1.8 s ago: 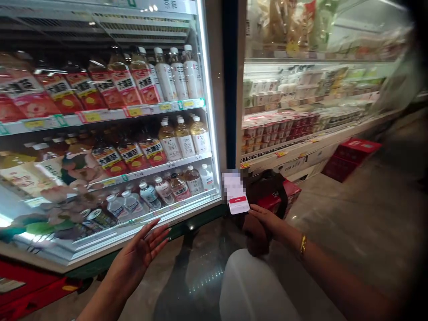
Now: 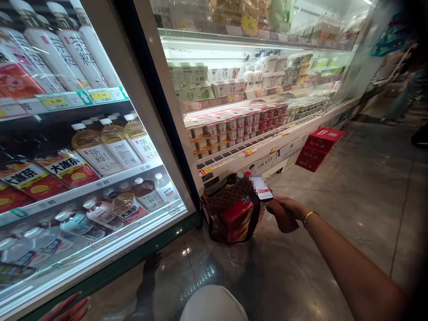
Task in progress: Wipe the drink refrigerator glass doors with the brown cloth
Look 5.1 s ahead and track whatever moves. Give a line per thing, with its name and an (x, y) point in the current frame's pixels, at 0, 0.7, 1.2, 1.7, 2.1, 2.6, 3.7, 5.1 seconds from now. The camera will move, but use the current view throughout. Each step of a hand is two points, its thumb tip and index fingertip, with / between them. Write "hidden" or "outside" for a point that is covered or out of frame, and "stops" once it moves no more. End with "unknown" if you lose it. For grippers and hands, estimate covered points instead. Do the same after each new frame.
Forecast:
brown cloth: (283, 216) (68, 220) hidden hidden hidden hidden hidden hidden
right hand: (271, 197)/(268, 199) (71, 209)/(83, 192) unknown

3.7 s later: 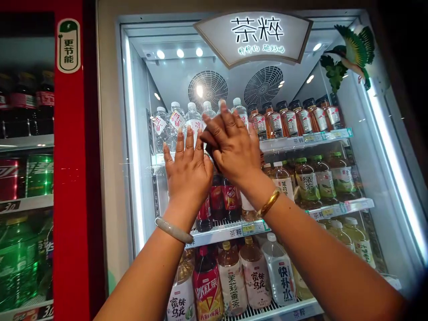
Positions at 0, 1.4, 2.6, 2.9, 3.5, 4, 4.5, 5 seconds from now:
brown cloth: (224, 139) (268, 151) (294, 133) (292, 151) (304, 142) (298, 147) (308, 137) (331, 136)
left hand: (207, 158)/(204, 132) (212, 160)/(205, 133) (269, 147)/(262, 122) stops
right hand: (215, 147)/(208, 117) (255, 162)/(249, 138) (283, 140)/(278, 123) (284, 153)/(277, 136) (291, 149)/(286, 131) (288, 154)/(283, 134) (299, 143)/(295, 124) (322, 141)/(317, 124)

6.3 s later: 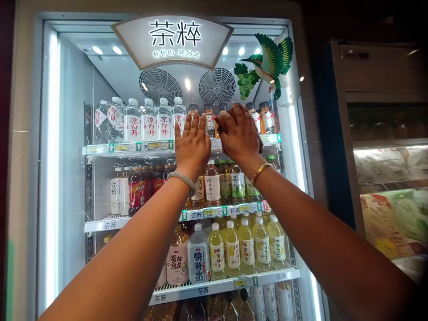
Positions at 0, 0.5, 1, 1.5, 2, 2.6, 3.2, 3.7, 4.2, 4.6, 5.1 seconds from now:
brown cloth: (235, 130) (246, 131) (256, 133) (263, 135) (266, 139) (270, 135) (269, 138) (268, 141) (273, 144) (276, 148) (272, 152)
left hand: (207, 136)/(206, 116) (208, 136)/(206, 115) (235, 136)/(233, 116) (235, 138)/(235, 116) (235, 138)/(233, 116) (236, 138)/(233, 116) (236, 138)/(234, 115) (235, 137)/(233, 115) (255, 143)/(253, 120) (260, 153)/(258, 132) (261, 155)/(258, 135)
right hand: (222, 131)/(222, 115) (234, 133)/(232, 117) (243, 133)/(243, 117) (252, 133)/(251, 119) (255, 138)/(253, 124) (259, 133)/(257, 119) (260, 140)/(257, 126) (258, 144)/(254, 128) (263, 145)/(259, 130) (265, 146)/(264, 131) (264, 150)/(263, 135)

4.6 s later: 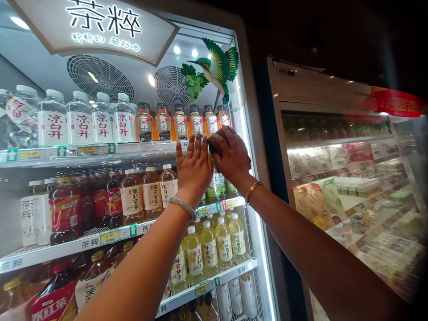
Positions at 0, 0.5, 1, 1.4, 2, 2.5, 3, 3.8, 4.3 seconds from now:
brown cloth: (225, 152) (222, 155) (223, 155) (224, 154) (205, 164) (191, 169) (189, 171) (187, 177) (169, 180)
left hand: (210, 157)/(207, 137) (211, 159)/(208, 139) (210, 159)/(207, 139) (207, 163)/(206, 144) (183, 165)/(181, 143) (172, 174)/(170, 150) (173, 175)/(171, 151) (163, 179)/(164, 156) (146, 184)/(147, 160)
right hand: (215, 150)/(214, 136) (215, 154)/(213, 139) (214, 155)/(213, 141) (216, 155)/(215, 140) (196, 165)/(194, 148) (184, 172)/(181, 154) (184, 173)/(180, 155) (179, 176)/(175, 158) (160, 182)/(155, 164)

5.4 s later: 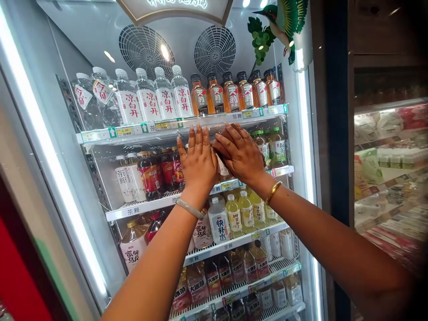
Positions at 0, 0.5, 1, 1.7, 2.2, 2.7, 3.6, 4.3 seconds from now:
brown cloth: (231, 152) (215, 155) (194, 151) (177, 148) (171, 150) (167, 148) (172, 165) (172, 173)
left hand: (211, 152)/(207, 128) (196, 158)/(194, 133) (180, 163)/(171, 135) (191, 154)/(185, 132) (186, 156)/(176, 131) (181, 155)/(172, 130) (186, 170)/(179, 147) (184, 176)/(181, 154)
right hand: (222, 153)/(215, 136) (206, 157)/(197, 139) (188, 155)/(185, 132) (193, 144)/(187, 126) (191, 151)/(183, 133) stops

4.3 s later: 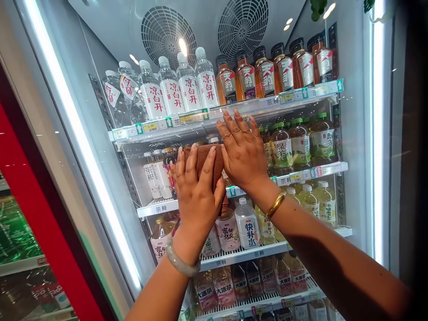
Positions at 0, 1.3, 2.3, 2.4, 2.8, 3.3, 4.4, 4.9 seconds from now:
brown cloth: (203, 169) (176, 144) (164, 169) (148, 158) (161, 178) (150, 171) (128, 180) (127, 187)
left hand: (215, 174)/(212, 147) (195, 152)/(184, 124) (179, 176)/(170, 150) (167, 164)/(152, 137) (172, 182)/(162, 156) (167, 177)/(154, 151) (147, 186)/(128, 161) (142, 190)/(124, 167)
right hand: (224, 145)/(215, 122) (220, 146)/(215, 122) (191, 155)/(184, 132) (190, 157)/(183, 132) (189, 159)/(182, 133) (187, 162)/(181, 135) (165, 176)/(159, 148) (164, 179)/(158, 151)

